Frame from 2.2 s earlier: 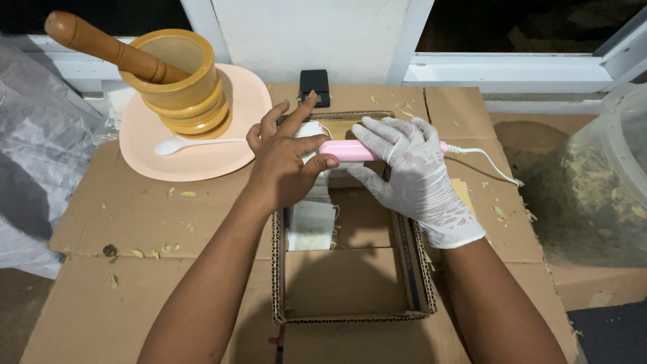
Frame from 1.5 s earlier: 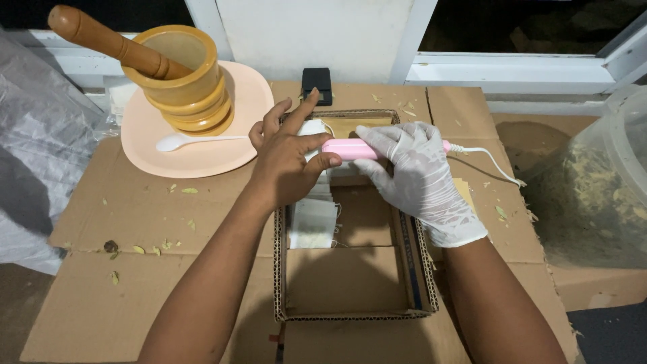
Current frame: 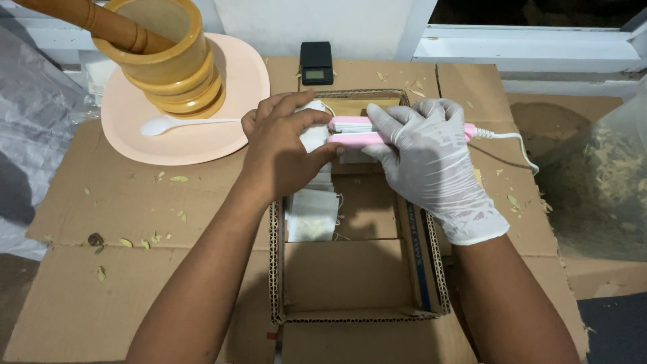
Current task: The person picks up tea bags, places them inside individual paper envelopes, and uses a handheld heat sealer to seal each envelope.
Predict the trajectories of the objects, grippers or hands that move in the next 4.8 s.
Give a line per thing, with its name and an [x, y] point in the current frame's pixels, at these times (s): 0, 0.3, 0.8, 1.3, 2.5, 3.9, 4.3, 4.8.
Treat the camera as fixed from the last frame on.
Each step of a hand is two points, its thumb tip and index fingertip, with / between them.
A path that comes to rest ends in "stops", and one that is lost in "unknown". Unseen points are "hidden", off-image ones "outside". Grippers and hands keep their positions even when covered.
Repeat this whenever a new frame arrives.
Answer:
pink handheld heat sealer: [389, 132] [406, 125] [507, 141] [547, 172] [517, 200] stops
brown paper envelope: [482, 186] [482, 186] [482, 186] [482, 186] [495, 204] [455, 158] [360, 149] [369, 145]
left hand: [341, 149]/[330, 123] [341, 150]/[331, 116] [436, 159]/[442, 102] [491, 187]/[478, 176] [466, 160]/[464, 164] [384, 140]/[376, 114] [343, 165]/[365, 100] [380, 178]/[396, 134]
right hand: [366, 150]/[365, 111] [385, 146]/[396, 100] [440, 151]/[483, 148] [500, 177]/[533, 186] [481, 174]/[486, 164] [470, 152]/[481, 100] [362, 137]/[364, 95] [384, 147]/[374, 94]

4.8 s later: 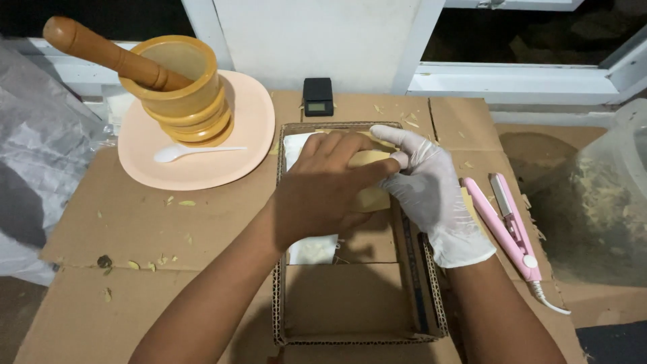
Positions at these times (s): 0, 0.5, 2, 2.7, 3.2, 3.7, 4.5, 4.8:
brown paper envelope: [368, 178] [356, 187] [351, 176] [357, 171] [358, 173] [359, 171] [357, 167] [355, 159]
left hand: [379, 206]/[392, 167] [367, 215]/[372, 158] [349, 193]/[345, 151] [365, 208]/[352, 136] [360, 207]/[353, 142] [358, 205]/[352, 142] [369, 184]/[348, 132] [364, 181]/[327, 141]
right hand: [382, 177]/[373, 130] [362, 177]/[370, 134] [352, 193]/[356, 143] [376, 165]/[393, 123] [373, 168]/[388, 126] [372, 169]/[388, 126] [371, 173]/[391, 122] [364, 178]/[397, 113]

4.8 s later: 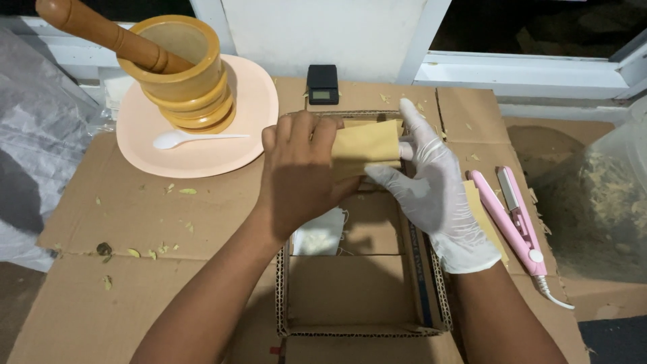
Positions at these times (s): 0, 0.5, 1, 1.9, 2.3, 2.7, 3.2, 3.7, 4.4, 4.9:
brown paper envelope: [360, 149] [359, 150] [359, 153] [366, 162] [364, 160] [367, 162] [365, 158] [364, 162] [356, 161] [357, 168]
left hand: [370, 171]/[333, 129] [371, 174]/[346, 119] [373, 184]/[347, 121] [379, 193]/[357, 134] [371, 192]/[358, 128] [386, 202]/[363, 126] [384, 187]/[359, 118] [382, 196]/[366, 120] [374, 192]/[376, 134] [362, 186]/[362, 150]
right hand: [371, 168]/[406, 101] [369, 166]/[407, 101] [372, 165]/[380, 115] [366, 174]/[391, 103] [367, 177]/[394, 100] [373, 173]/[391, 99] [370, 171]/[397, 101] [367, 176]/[400, 95] [387, 169]/[402, 96] [389, 168]/[404, 99]

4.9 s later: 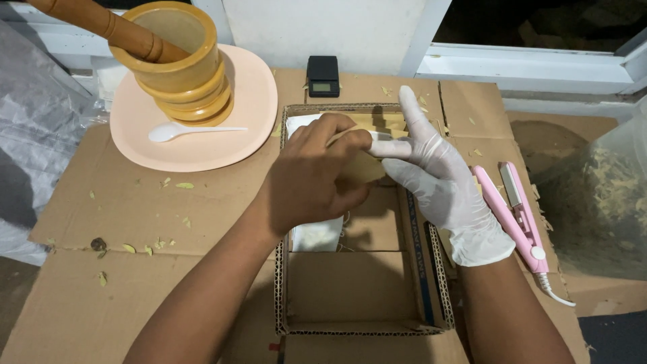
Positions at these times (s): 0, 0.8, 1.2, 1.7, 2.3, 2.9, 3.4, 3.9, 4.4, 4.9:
white filled tea bag: [382, 138] [382, 138] [372, 140] [379, 139] [403, 119] [406, 121] [404, 128] [397, 127] [398, 128] [397, 137]
left hand: [365, 182]/[366, 145] [371, 185]/[362, 142] [374, 183]/[360, 142] [373, 181]/[359, 142] [372, 180]/[358, 139] [365, 191]/[362, 144] [364, 196]/[357, 122] [366, 199]/[359, 121] [369, 195]/[360, 119] [370, 194]/[363, 124]
right hand: [394, 163]/[409, 92] [384, 146]/[378, 107] [376, 138]/[375, 91] [394, 134]/[389, 136] [436, 129]/[425, 104] [402, 143]/[424, 128] [401, 150]/[417, 122] [390, 152]/[403, 128] [393, 151]/[427, 98] [388, 160]/[418, 97]

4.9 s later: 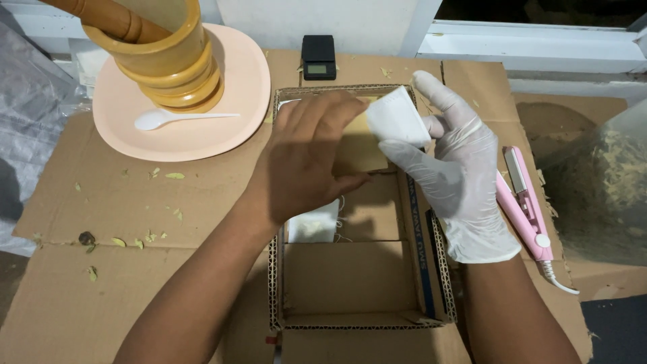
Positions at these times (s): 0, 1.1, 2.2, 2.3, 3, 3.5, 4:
white filled tea bag: [398, 119] [395, 136] [394, 133] [392, 137] hidden hidden hidden
left hand: [369, 181]/[361, 107] [372, 169]/[370, 123] [360, 177]/[362, 107] [356, 174]/[360, 105] [383, 171]/[362, 108] [379, 166]/[360, 105] [368, 168]/[357, 107]
right hand: [388, 146]/[421, 76] [374, 156]/[425, 63] [395, 142]/[412, 73] [390, 150]/[407, 75] [350, 176]/[389, 74] [368, 153]/[406, 66] [361, 148]/[411, 65]

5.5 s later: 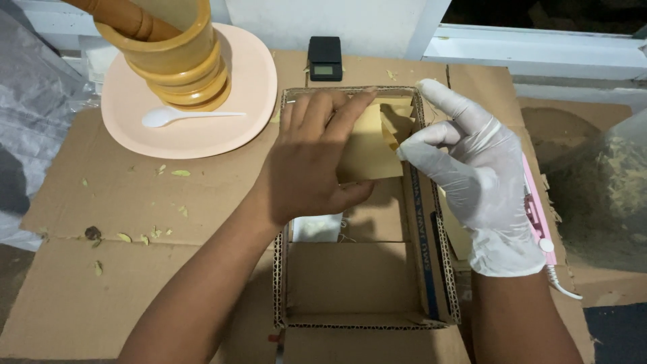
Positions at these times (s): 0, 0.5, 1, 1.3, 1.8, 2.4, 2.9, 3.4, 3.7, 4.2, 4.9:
brown paper envelope: [366, 146] [365, 147] [359, 144] [359, 144] [361, 147] [357, 138] [384, 133] [377, 148] [380, 148] [393, 137] [394, 139]
left hand: [377, 180]/[369, 93] [380, 181]/[370, 97] [379, 177]/[367, 98] [383, 181]/[368, 97] [374, 184]/[367, 103] [381, 171]/[351, 91] [366, 142]/[350, 84] [356, 136]/[364, 113] [359, 144]/[366, 108] [349, 157]/[371, 133] [353, 155]/[378, 128]
right hand: [414, 149]/[425, 85] [387, 168]/[424, 78] [384, 152]/[436, 75] [376, 154]/[425, 77] [366, 161]/[407, 188] [389, 146]/[450, 71] [432, 119]/[478, 58] [411, 129]/[437, 74] [418, 130]/[434, 78] [427, 130]/[448, 81] [407, 135]/[420, 104]

